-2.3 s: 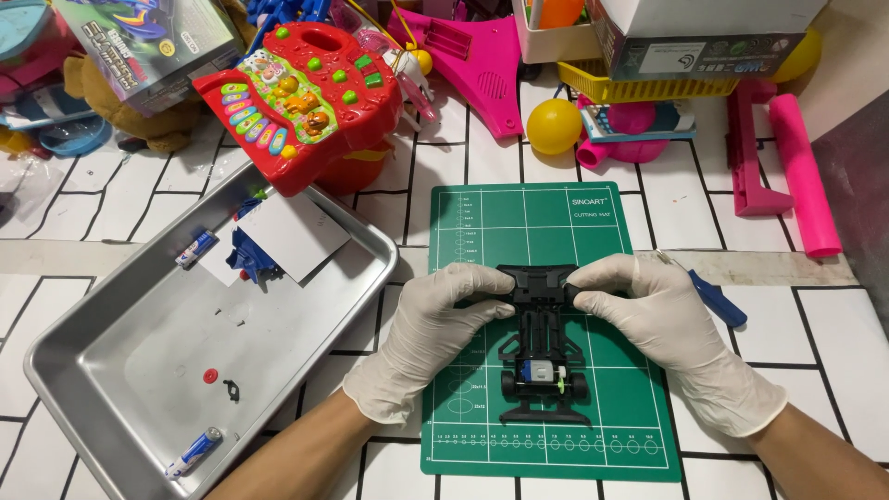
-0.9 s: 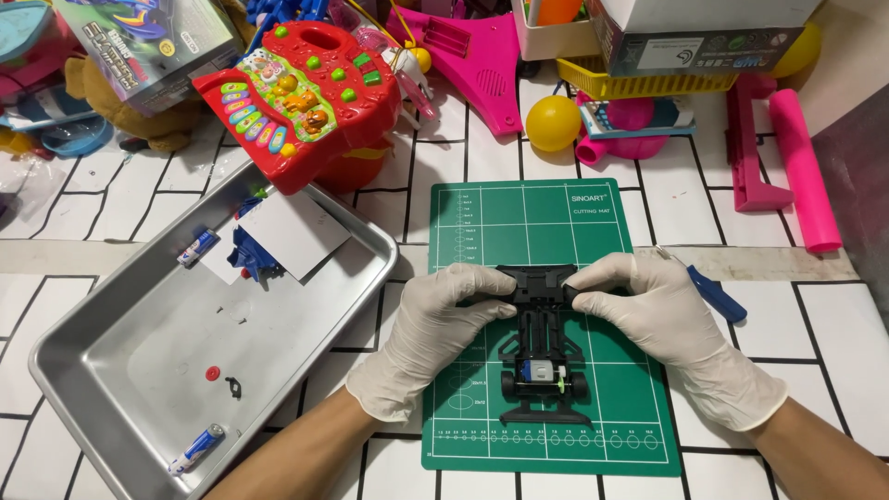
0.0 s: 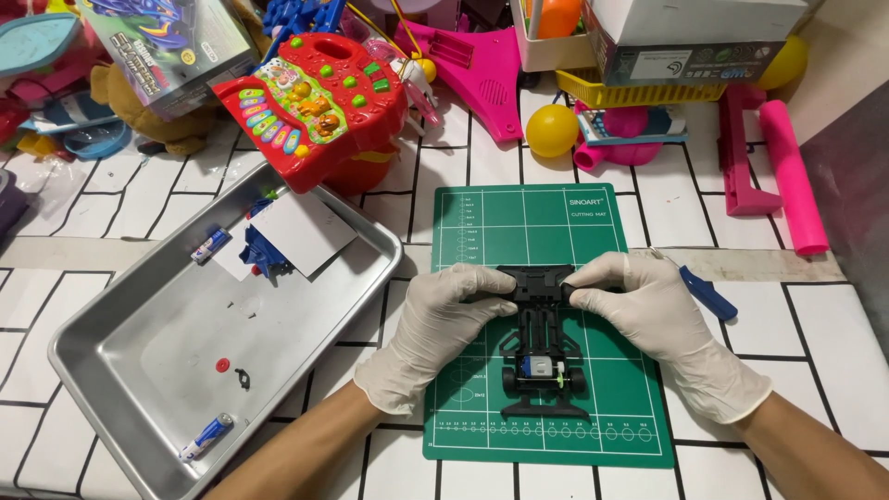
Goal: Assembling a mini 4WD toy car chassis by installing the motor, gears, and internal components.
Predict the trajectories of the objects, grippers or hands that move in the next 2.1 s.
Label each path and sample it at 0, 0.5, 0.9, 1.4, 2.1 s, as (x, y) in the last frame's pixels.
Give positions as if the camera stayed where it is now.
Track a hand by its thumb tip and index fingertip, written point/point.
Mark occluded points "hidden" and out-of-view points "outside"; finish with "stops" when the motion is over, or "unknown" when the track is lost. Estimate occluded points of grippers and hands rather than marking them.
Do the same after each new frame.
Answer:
left hand: (516, 304)/(517, 280) (506, 297)/(506, 273) (322, 296)/(314, 229) (203, 236)/(226, 221) (291, 247)/(290, 235)
right hand: (567, 300)/(566, 277) (573, 299)/(568, 274) (573, 296)/(568, 281) (573, 298)/(568, 281) (573, 295)/(577, 251)

